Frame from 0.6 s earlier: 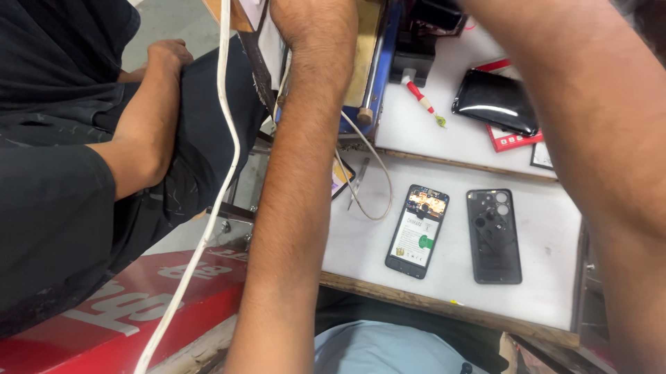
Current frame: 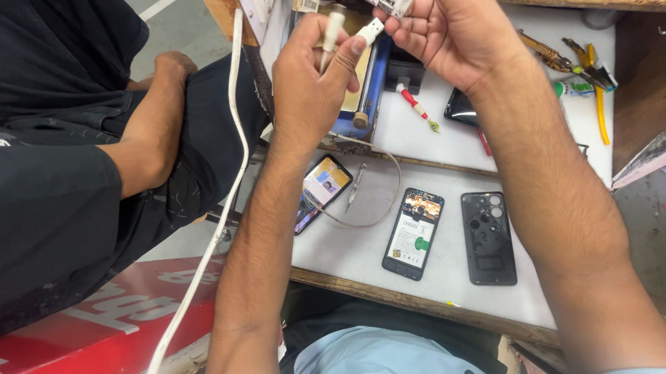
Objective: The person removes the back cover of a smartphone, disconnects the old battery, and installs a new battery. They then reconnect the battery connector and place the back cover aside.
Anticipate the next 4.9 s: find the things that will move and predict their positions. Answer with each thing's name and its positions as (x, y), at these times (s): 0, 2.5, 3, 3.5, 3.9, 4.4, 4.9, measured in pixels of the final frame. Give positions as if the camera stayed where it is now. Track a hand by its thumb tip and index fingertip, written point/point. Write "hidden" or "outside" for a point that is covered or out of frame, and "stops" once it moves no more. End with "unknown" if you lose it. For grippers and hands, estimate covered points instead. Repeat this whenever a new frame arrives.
white USB charging cable: (398, 191) (381, 190) (378, 191) (265, 196) (268, 212) (274, 208) (276, 214)
left hand: (361, 40)/(347, 40) (278, 265)/(278, 256) (254, 302)/(262, 289) (345, 339)/(349, 313) (394, 292)/(387, 287) (398, 305)/(390, 300) (401, 306)/(393, 305)

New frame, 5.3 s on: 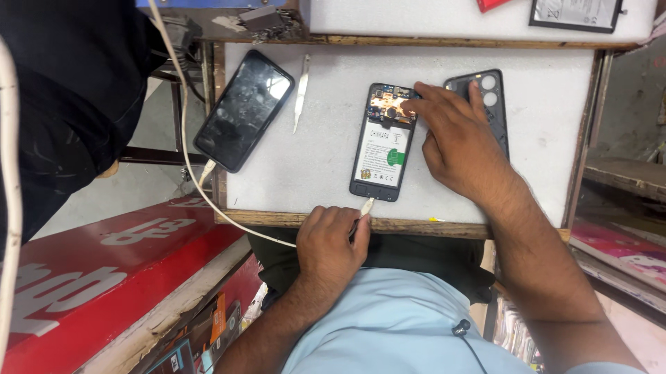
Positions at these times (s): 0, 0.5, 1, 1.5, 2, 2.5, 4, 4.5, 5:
smartphone with exposed battery: (384, 142) (384, 141) (383, 136) (371, 138) (386, 139) (385, 139) (385, 141) (369, 134) (368, 124)
white USB charging cable: (184, 135) (181, 131) (191, 124) (211, 95) (208, 93) (207, 91) (204, 102) (203, 101) (213, 97)
left hand: (366, 219)/(356, 218) (368, 212)/(357, 219) (364, 201)/(345, 185) (338, 162)/(368, 148) (359, 169)/(365, 152) (359, 167)/(365, 151) (357, 170)/(362, 154) (343, 165)/(350, 145) (345, 153)/(344, 131)
right hand: (436, 136)/(411, 104) (446, 133)/(427, 118) (453, 123)/(431, 94) (462, 141)/(468, 94) (451, 130)/(443, 108) (450, 129)/(442, 107) (448, 129)/(440, 107) (486, 114)/(478, 89) (508, 130)/(496, 110)

